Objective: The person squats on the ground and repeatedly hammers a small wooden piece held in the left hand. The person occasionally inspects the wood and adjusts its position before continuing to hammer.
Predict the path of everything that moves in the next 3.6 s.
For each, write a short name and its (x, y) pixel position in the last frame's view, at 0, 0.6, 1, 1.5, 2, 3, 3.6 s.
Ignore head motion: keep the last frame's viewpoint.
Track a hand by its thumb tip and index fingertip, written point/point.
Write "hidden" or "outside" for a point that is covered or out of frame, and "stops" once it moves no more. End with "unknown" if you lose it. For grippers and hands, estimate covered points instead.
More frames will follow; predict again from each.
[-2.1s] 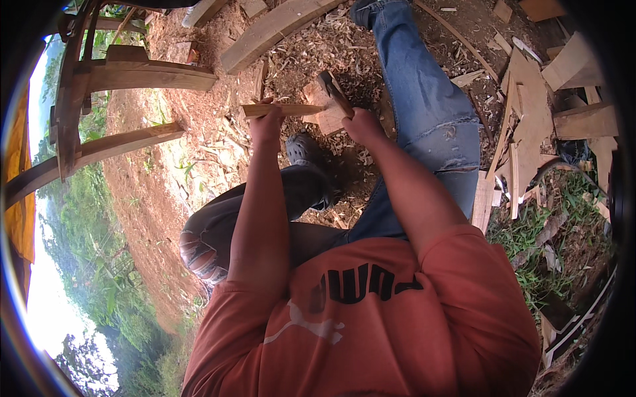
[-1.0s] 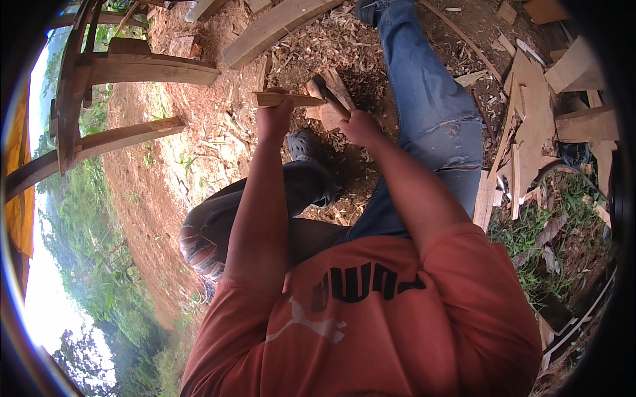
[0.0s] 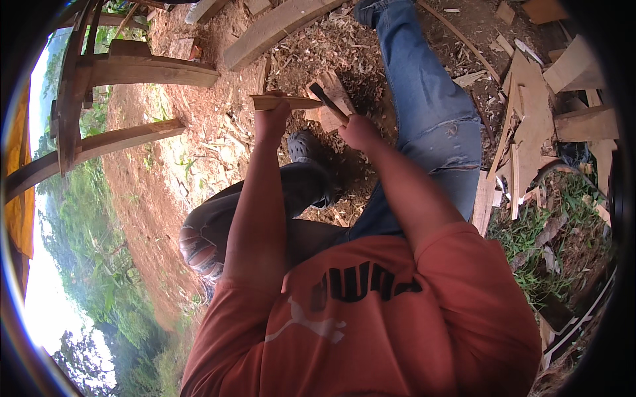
left hand: (288, 101)/(284, 94) (285, 102)/(281, 95) (285, 102)/(282, 95) (288, 103)/(285, 94) (295, 96)/(288, 89) (295, 101)/(292, 92) (301, 92)/(296, 89)

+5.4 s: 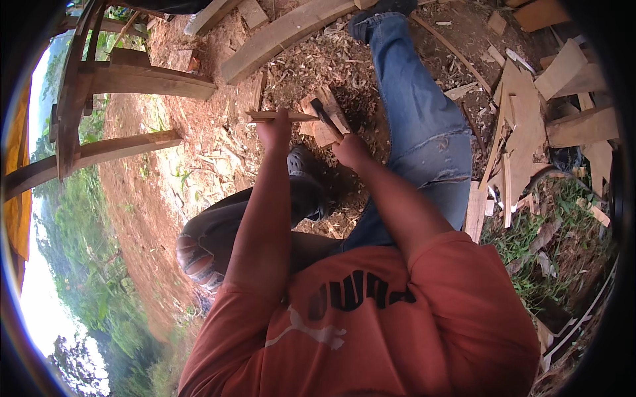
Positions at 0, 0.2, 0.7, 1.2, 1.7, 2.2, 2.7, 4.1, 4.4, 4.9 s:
left hand: (281, 111)/(282, 116) (279, 110)/(279, 114) (278, 109)/(277, 114) (274, 107)/(273, 114) (275, 109)/(275, 115) (272, 109)/(269, 113) (269, 109)/(269, 114) (281, 109)/(278, 107) stops
right hand: (333, 145)/(342, 144) (330, 138)/(338, 137) (329, 141)/(335, 139) (328, 138)/(336, 137) (331, 145)/(337, 143) (325, 142)/(330, 138) (329, 143)/(334, 139) (336, 140)/(343, 139) (337, 137)/(343, 137) (331, 136)/(339, 131)

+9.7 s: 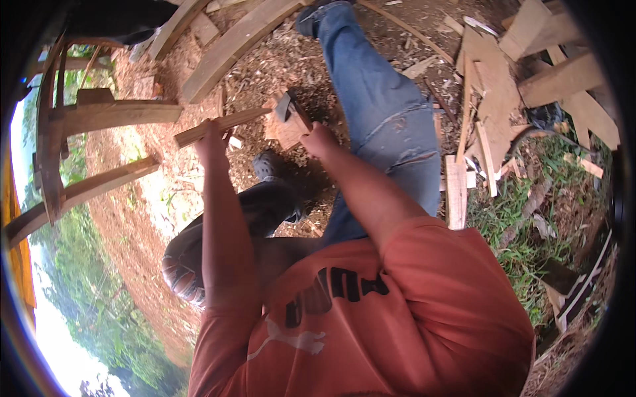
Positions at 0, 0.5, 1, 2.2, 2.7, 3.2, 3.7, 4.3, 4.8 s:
tapered wooden handle piece: (223, 124) (191, 129) (290, 96) (296, 162) (304, 136) (278, 163) (255, 181) (226, 181) (226, 174)
hatchet with wooden handle: (296, 116) (318, 115) hidden (326, 158) stops
small metal hammer head: hidden hidden hidden hidden (467, 74) (283, 46) (244, 37) (241, 2) (229, 11)
left hand: (213, 119)/(214, 118) (177, 140)/(166, 127) (265, 160)/(263, 138) (292, 192)/(283, 167) (306, 161)/(295, 130) (284, 192)/(282, 155) (261, 210)/(267, 173) (222, 197)/(247, 166) (222, 187)/(243, 164)
right hand: (303, 137)/(310, 131) (283, 146)/(284, 135) (324, 91)/(311, 102) (465, 157)/(467, 157) (472, 73)/(459, 60) (302, 90)/(255, 20) (254, 83)/(229, 18) (259, 25)/outside (251, 35)/outside

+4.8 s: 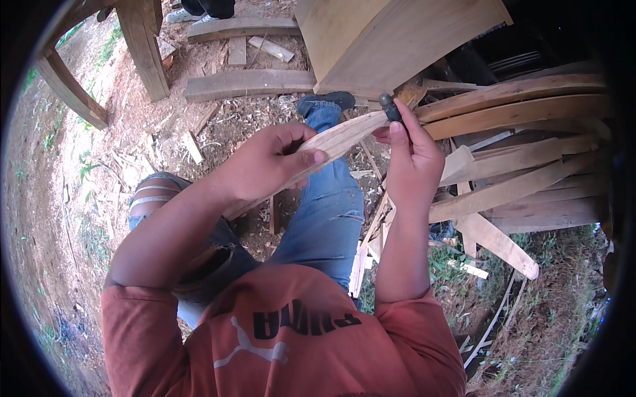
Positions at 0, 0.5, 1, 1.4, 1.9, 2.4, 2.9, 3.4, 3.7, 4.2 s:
tapered wooden handle piece: (316, 154) (317, 149) (286, 181) (309, 152) (312, 160) (307, 175) (310, 179) (309, 177) (313, 173) (327, 148)
small metal hammer head: (391, 108) (383, 113) (337, 166) (331, 179) (395, 193) (397, 193) (395, 191) (394, 184) (398, 173) (397, 118)
left hand: (324, 156)/(319, 157) (316, 159)/(311, 152) (309, 161)/(327, 143) (298, 151)/(320, 133) (286, 160)/(317, 143) (294, 183)/(313, 161) (297, 190)/(314, 166) (302, 185)/(316, 165) (306, 185)/(316, 163) (327, 166)/(325, 152)
right hand: (394, 122)/(393, 101) (386, 129)/(385, 105) (348, 180)/(353, 157) (351, 188)/(351, 172) (394, 194)/(405, 184) (385, 195)/(392, 177) (385, 190)/(382, 171) (382, 188)/(383, 167) (386, 180)/(393, 150) (406, 152)/(414, 129)

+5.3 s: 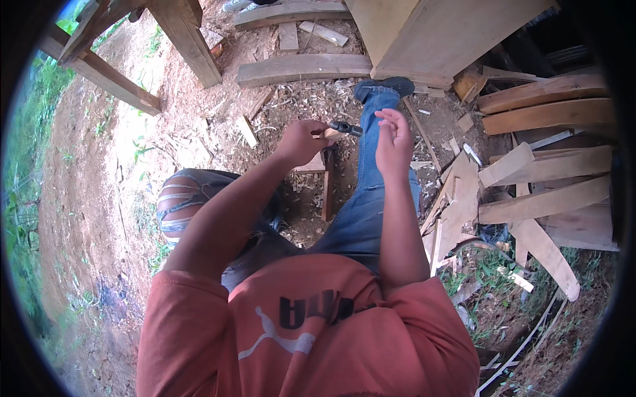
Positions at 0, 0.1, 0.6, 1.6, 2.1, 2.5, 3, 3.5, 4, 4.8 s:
tapered wooden handle piece: (324, 135) (319, 138) (298, 142) (316, 130) (322, 131) (324, 130) (321, 130) (324, 130) stops
hatchet with wooden handle: (328, 184) (328, 184) (322, 180) (366, 156) (331, 164) (328, 166) (327, 162) (342, 151) (352, 144) (349, 151)
small metal hammer head: (346, 128) (332, 129) (302, 126) (328, 117) (336, 119) stops
left hand: (332, 143)/(326, 133) (322, 141)/(317, 135) (304, 142)/(299, 137) (321, 132)/(314, 132) (319, 134)/(320, 131) (324, 133)/(321, 132) (319, 135)/(321, 132) (321, 134)/(321, 131) stops
right hand: (379, 123)/(380, 111) (369, 125)/(368, 114) (316, 203)/(323, 201) (371, 178)/(379, 170) (359, 184)/(371, 176) (359, 182)/(371, 173) (360, 179)/(372, 172) (371, 170)/(380, 166) (371, 168)/(383, 163) (365, 173)/(377, 169)

